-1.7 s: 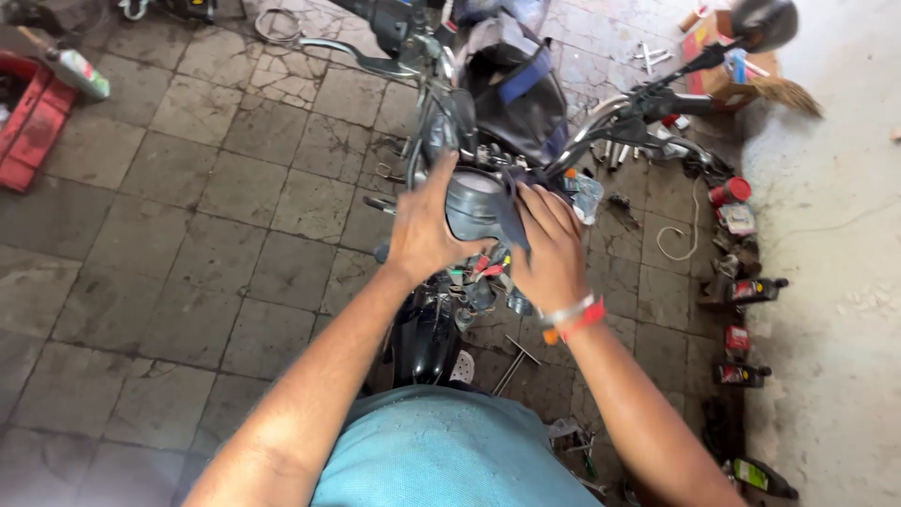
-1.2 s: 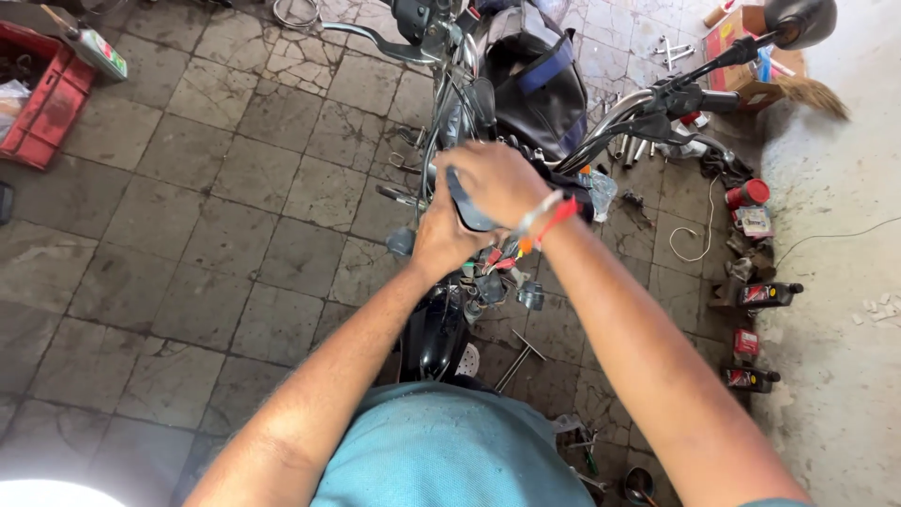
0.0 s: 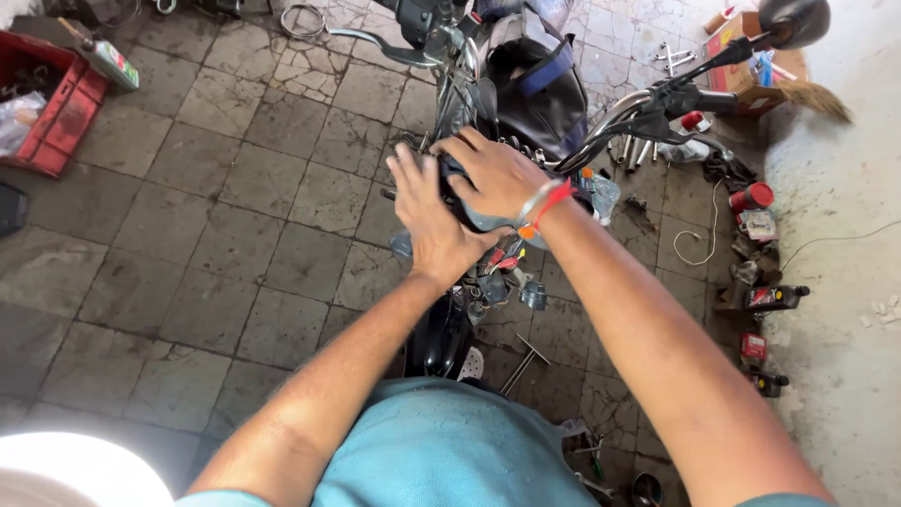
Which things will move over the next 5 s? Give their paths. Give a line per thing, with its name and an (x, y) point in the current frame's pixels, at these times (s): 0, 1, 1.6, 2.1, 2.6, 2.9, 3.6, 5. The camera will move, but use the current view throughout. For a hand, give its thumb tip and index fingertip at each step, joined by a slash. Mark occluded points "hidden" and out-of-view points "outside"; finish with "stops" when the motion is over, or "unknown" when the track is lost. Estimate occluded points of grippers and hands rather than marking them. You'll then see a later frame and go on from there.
dark blue cloth: (472, 206) (603, 266) (513, 252) (521, 242) (508, 231) (487, 244) (460, 233) (500, 271)
left hand: (502, 233)/(424, 158) (478, 232)/(466, 168) (510, 195)/(505, 146) (511, 213)/(505, 153) (481, 230)/(507, 176) (477, 223)/(519, 171) (470, 219)/(511, 181) (457, 207)/(501, 174)
right hand: (449, 178)/(444, 152) (614, 260)/(616, 252) (578, 231)/(552, 218) (563, 225)/(530, 210) (516, 213)/(496, 214) (516, 232)/(496, 227) (511, 224)/(480, 220) (577, 226)/(557, 213)

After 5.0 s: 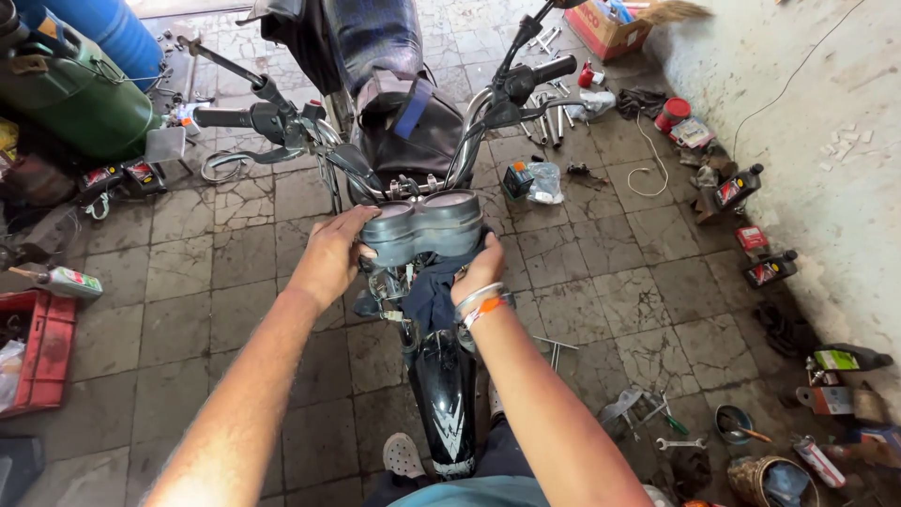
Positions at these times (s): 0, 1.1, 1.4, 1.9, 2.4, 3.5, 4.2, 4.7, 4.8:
dark blue cloth: (438, 293) (444, 294) (451, 283) (424, 259) (462, 266) (418, 289) (456, 331) (482, 312) (485, 310)
motorcycle handlebar and front assembly with twin gauges: (422, 228) (422, 228) (422, 228) (422, 228) (422, 228) (422, 228) (405, 220) (408, 231) (407, 230)
left hand: (354, 249)/(374, 208) (340, 249)/(363, 204) (359, 264)/(363, 201) (385, 258)/(365, 206) (388, 253)/(367, 207) (391, 268)/(371, 206) (448, 252)/(441, 193) (435, 252)/(430, 209) (434, 249)/(429, 204)
right hand: (487, 227)/(466, 223) (479, 234)/(454, 241) (491, 197)/(475, 199) (439, 273)/(440, 247) (490, 199)/(460, 203) (438, 262)/(420, 260) (482, 315)/(464, 321) (505, 302)/(488, 304) (507, 301)/(489, 302)

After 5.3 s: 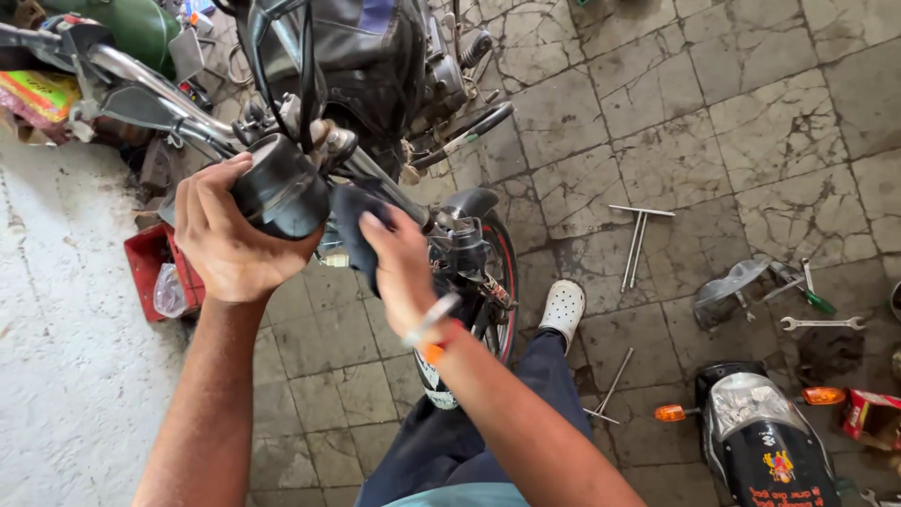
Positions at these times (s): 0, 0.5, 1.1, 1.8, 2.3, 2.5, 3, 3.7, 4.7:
dark blue cloth: (359, 225) (330, 195) (338, 174) (287, 204) (305, 199) (259, 212) (247, 216) (293, 280) (366, 286)
motorcycle handlebar and front assembly with twin gauges: (253, 194) (261, 186) (267, 194) (280, 211) (244, 238) stops
left hand: (310, 195)/(244, 167) (320, 198)/(252, 173) (316, 199)/(264, 172) (304, 244)/(246, 178) (332, 241)/(254, 171) (321, 235)/(225, 176) (268, 239)/(246, 197) (207, 263)/(231, 262) (311, 260)/(347, 244)
right hand: (375, 214)/(361, 201) (343, 193)/(337, 173) (346, 167)/(352, 156) (309, 219)/(309, 200) (313, 209)/(293, 189) (273, 203)/(253, 187) (258, 206)/(244, 191) (245, 262)/(214, 188) (339, 252)/(294, 179)

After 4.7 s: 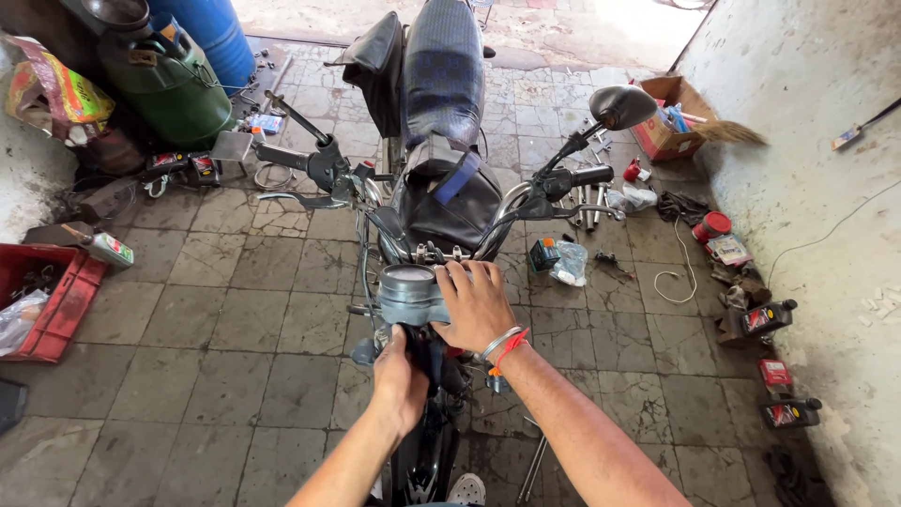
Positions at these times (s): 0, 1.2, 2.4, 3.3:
dark blue cloth: (427, 361) (304, 489) outside outside
left hand: (393, 326)/(419, 323) (268, 470)/(293, 471) outside (309, 432)/(290, 424)
right hand: (436, 325)/(441, 266) (466, 362)/(495, 330) outside outside

